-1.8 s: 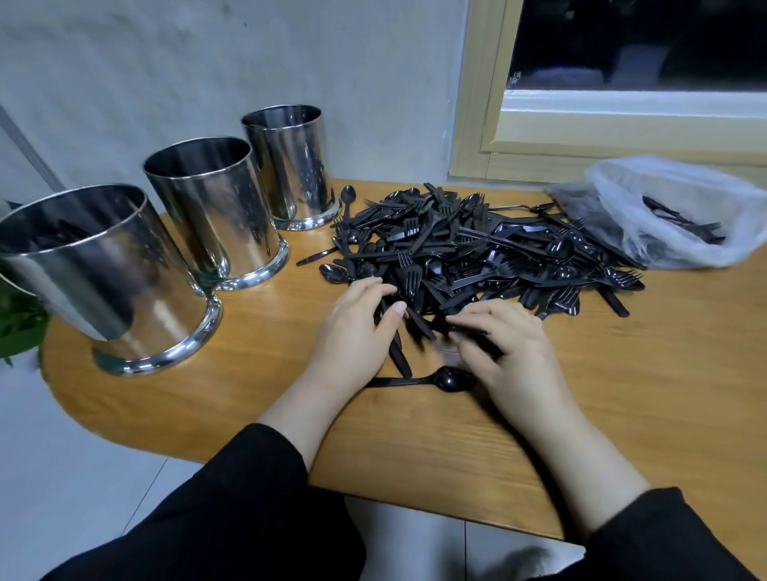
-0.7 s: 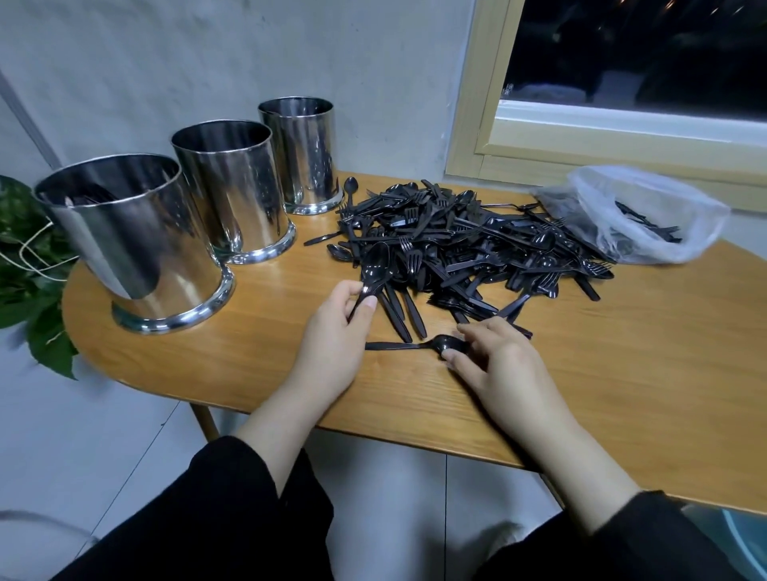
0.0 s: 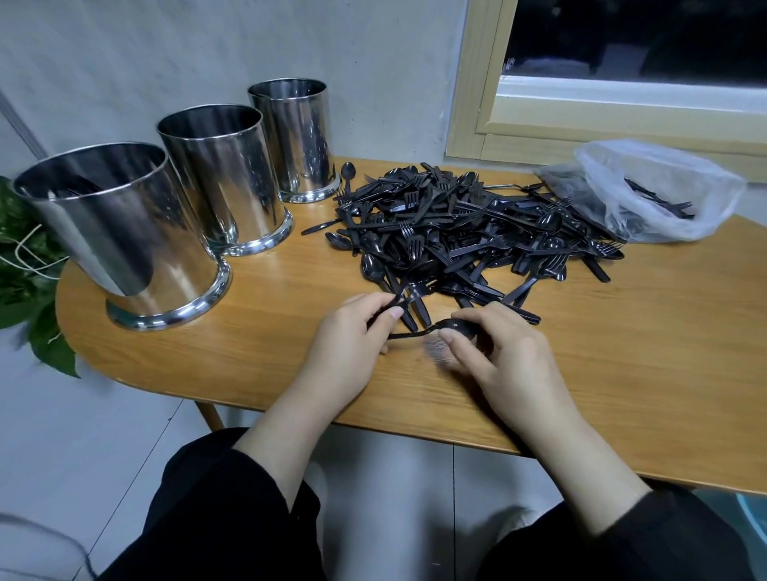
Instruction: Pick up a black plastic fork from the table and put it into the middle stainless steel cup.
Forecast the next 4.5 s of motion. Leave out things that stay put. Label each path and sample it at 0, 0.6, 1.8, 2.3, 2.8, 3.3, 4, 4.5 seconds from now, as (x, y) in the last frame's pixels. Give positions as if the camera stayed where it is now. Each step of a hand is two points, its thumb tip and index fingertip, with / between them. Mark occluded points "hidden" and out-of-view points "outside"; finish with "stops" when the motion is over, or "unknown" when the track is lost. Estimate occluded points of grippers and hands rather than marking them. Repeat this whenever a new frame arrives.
bunch of black plastic spoons: (389, 305) (400, 312) (377, 283) (420, 280) (474, 277) (467, 258) (473, 261) (497, 270)
bunch of black plastic forks: (494, 302) hidden (488, 305) (491, 284) (503, 266) (493, 252) (501, 254) (530, 263)
black plastic spoon: (425, 332) (423, 293) hidden hidden hidden hidden hidden hidden
black plastic fork: hidden hidden hidden hidden hidden hidden (549, 298) (537, 276)
left hand: (393, 307)/(400, 313) (413, 319)/(407, 340) (390, 283)/(389, 302) (438, 292)/(455, 300) (499, 276)/(517, 293) (475, 275)/(489, 297) (483, 278)/(498, 305) (511, 283)/(522, 307)
right hand: (444, 334)/(451, 323) (435, 306)/(453, 290) (516, 327)/(516, 322) (523, 310)/(517, 317) (514, 310)/(506, 319) (553, 282)/(552, 285) (577, 254)/(575, 263) (555, 255)/(564, 262)

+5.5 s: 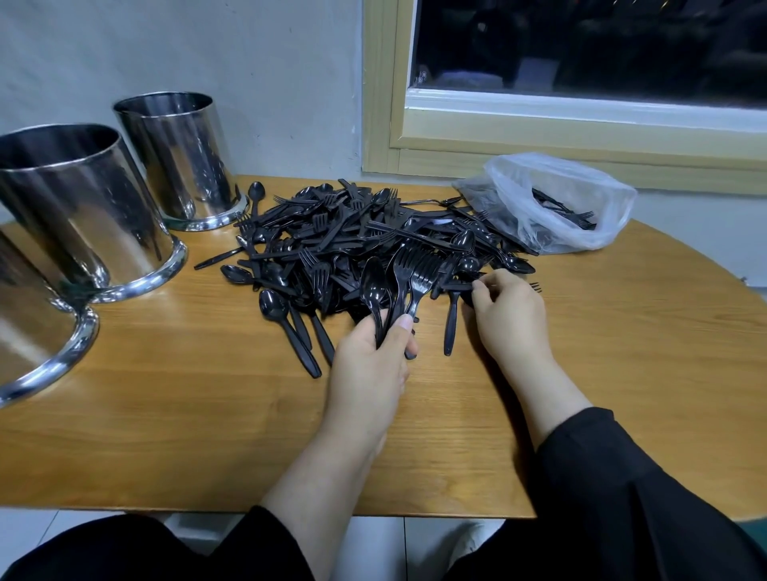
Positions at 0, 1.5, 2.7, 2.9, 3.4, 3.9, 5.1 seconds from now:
bunch of black plastic spoons: (376, 295) (370, 295) (360, 295) (364, 296) (381, 296) (382, 298) (375, 284)
bunch of black plastic forks: (410, 291) (405, 292) (389, 282) (391, 283) (419, 298) (429, 307) (416, 306)
black plastic fork: (453, 314) (453, 314) (455, 299) (404, 307) hidden hidden hidden
left hand: (403, 316)/(411, 348) (396, 315)/(412, 326) (384, 311)/(401, 325) (390, 310)/(409, 315) (408, 320)/(420, 337) (409, 315)/(425, 334) (391, 297)/(409, 329)
right hand: (480, 281)/(479, 284) (442, 300)/(444, 296) (462, 305)/(459, 319) (414, 310)/(415, 328) (425, 285)/(422, 303) (425, 287)/(436, 313) (468, 273)/(442, 302)

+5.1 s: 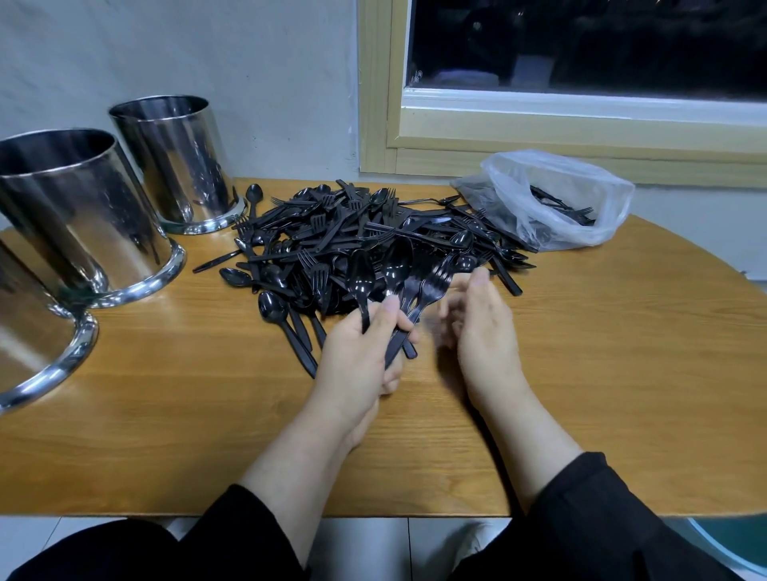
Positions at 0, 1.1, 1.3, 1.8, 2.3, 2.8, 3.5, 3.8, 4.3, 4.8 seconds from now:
bunch of black plastic spoons: (374, 284) (332, 281) (332, 284) (337, 285) (337, 286) (336, 281) (325, 286) (238, 276) (168, 284) (175, 284)
bunch of black plastic forks: (416, 305) (381, 297) (382, 302) (384, 303) (383, 303) (380, 301) (325, 297) (300, 295) (224, 295) (227, 293)
black plastic spoon: hidden (483, 303) (478, 330) (477, 330) (466, 336) (455, 284) (344, 279) hidden hidden hidden
left hand: (390, 297)/(409, 328) (354, 298)/(364, 335) (356, 297)/(366, 337) (359, 297)/(369, 338) (359, 296)/(372, 335) (359, 296)/(370, 330) (375, 303)/(364, 326) (277, 304)/(293, 322) (204, 313)/(220, 320) (206, 310)/(223, 318)
right hand: (467, 271)/(442, 301) (498, 316)/(497, 301) (489, 313)/(497, 303) (504, 358)/(459, 339) (469, 347)/(441, 324) (456, 278)/(444, 254) (355, 273)/(353, 301) (384, 272)/(383, 300) (293, 311)/(320, 308) (308, 300)/(301, 300)

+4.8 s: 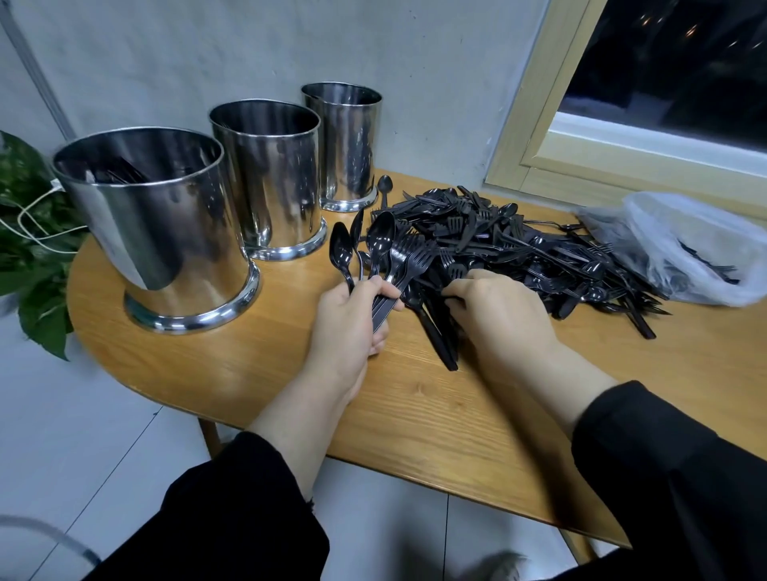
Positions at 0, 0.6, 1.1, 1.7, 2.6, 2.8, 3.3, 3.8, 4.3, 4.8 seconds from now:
bunch of black plastic spoons: (361, 255) (358, 253) (368, 260) (348, 251) (351, 252) (350, 255) (340, 249) (341, 250) (351, 252) (375, 260)
bunch of black plastic forks: (401, 273) (401, 273) (411, 282) (392, 269) (397, 262) (395, 261) (388, 264) (387, 262) (403, 257) (416, 288)
black plastic spoon: hidden (500, 262) (420, 252) hidden hidden hidden hidden hidden hidden hidden
black plastic spoon: (427, 323) (427, 323) (427, 323) (426, 321) (395, 279) (381, 285) (357, 282) hidden hidden hidden
black plastic spoon: hidden hidden hidden hidden hidden hidden (426, 319) (444, 286) (378, 274) hidden
left hand: (378, 285)/(394, 295) (376, 281)/(393, 294) (403, 273)/(403, 297) (371, 270)/(380, 294) (371, 272)/(382, 294) (375, 266)/(381, 292) (365, 268)/(376, 287) (370, 269)/(377, 288) (388, 273)/(386, 293) (392, 279)/(395, 306)
right hand: (456, 296)/(444, 294) (544, 254)/(541, 239) (440, 232)/(436, 220) (416, 324)/(437, 324) (404, 286)/(399, 284) (386, 295)/(383, 289) (423, 331)/(438, 326) (448, 300)/(451, 323) (392, 290)/(387, 315) (403, 248)/(423, 289)

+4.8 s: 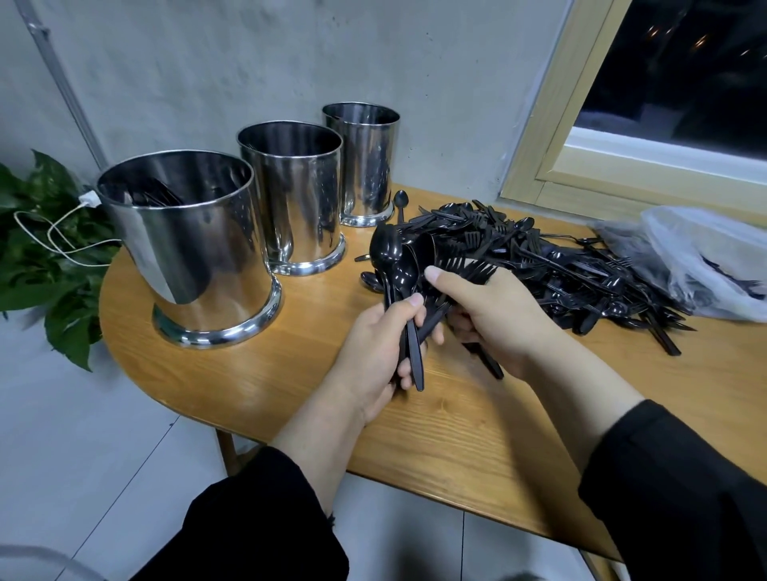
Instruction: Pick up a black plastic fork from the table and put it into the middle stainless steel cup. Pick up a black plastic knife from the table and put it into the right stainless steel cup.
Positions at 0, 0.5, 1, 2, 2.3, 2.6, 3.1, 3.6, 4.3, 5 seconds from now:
bunch of black plastic spoons: (398, 278) (392, 273) (354, 236) outside (215, 9) (318, 50) (397, 73) (375, 81) hidden hidden
bunch of black plastic forks: (440, 305) (440, 303) (516, 245) (314, 127) (295, 152) stops
black plastic spoon: hidden hidden hidden (411, 307) (411, 307) (411, 307) (411, 307) (411, 307) (411, 307) (429, 328)
left hand: (415, 296)/(418, 323) (410, 291)/(413, 321) (378, 253)/(400, 283) (187, 9)/(180, 56) (253, 32)/(230, 77) (363, 101)/(336, 137) (413, 92)/(383, 84) (320, 58)/(340, 58) (428, 230)/(426, 211) (415, 304)/(416, 286)
right hand: (427, 267)/(446, 306) (436, 266)/(441, 299) (540, 198)/(541, 242) (262, 63)/(306, 88) outside/(298, 32) outside/(310, 31) (385, 42)/(390, 45) (372, 32)/(383, 32) (515, 289)/(512, 289) (523, 369)/(532, 340)

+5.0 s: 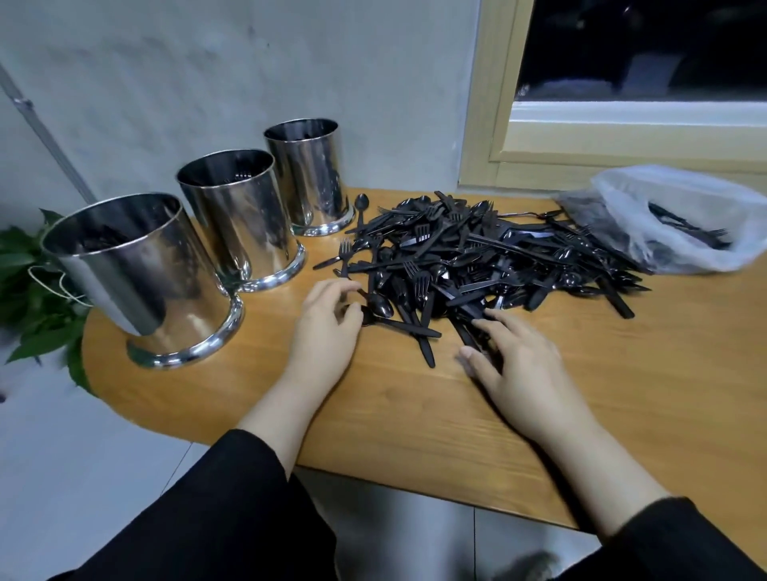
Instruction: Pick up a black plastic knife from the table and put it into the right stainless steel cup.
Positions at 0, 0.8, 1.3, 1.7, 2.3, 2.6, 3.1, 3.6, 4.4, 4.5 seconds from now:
black plastic spoon: (389, 322) (367, 304) (329, 310) (329, 307) (376, 296) (373, 306) (380, 274) (384, 266) (384, 281) (385, 280)
black plastic spoon: (395, 314) (395, 314) (376, 310) (378, 319) (380, 309) (388, 313) hidden hidden hidden hidden
black plastic spoon: hidden hidden hidden hidden hidden hidden (461, 256) (467, 237) hidden hidden
left hand: (356, 302)/(358, 285) (320, 284)/(321, 283) (292, 286)/(284, 273) (294, 278)/(307, 278) (357, 297)/(365, 275) (373, 302)/(376, 283) (380, 274)/(379, 303) (374, 273)/(379, 299) (388, 276)/(373, 314) (389, 278)/(374, 315)
right hand: (463, 351)/(476, 321) (464, 348)/(473, 321) (372, 302)/(369, 280) (374, 321)/(376, 303) (384, 314)/(380, 299) (390, 283)/(399, 278) (468, 244)/(489, 265) (509, 212)/(509, 221) (445, 325)/(438, 302) (446, 320)/(438, 307)

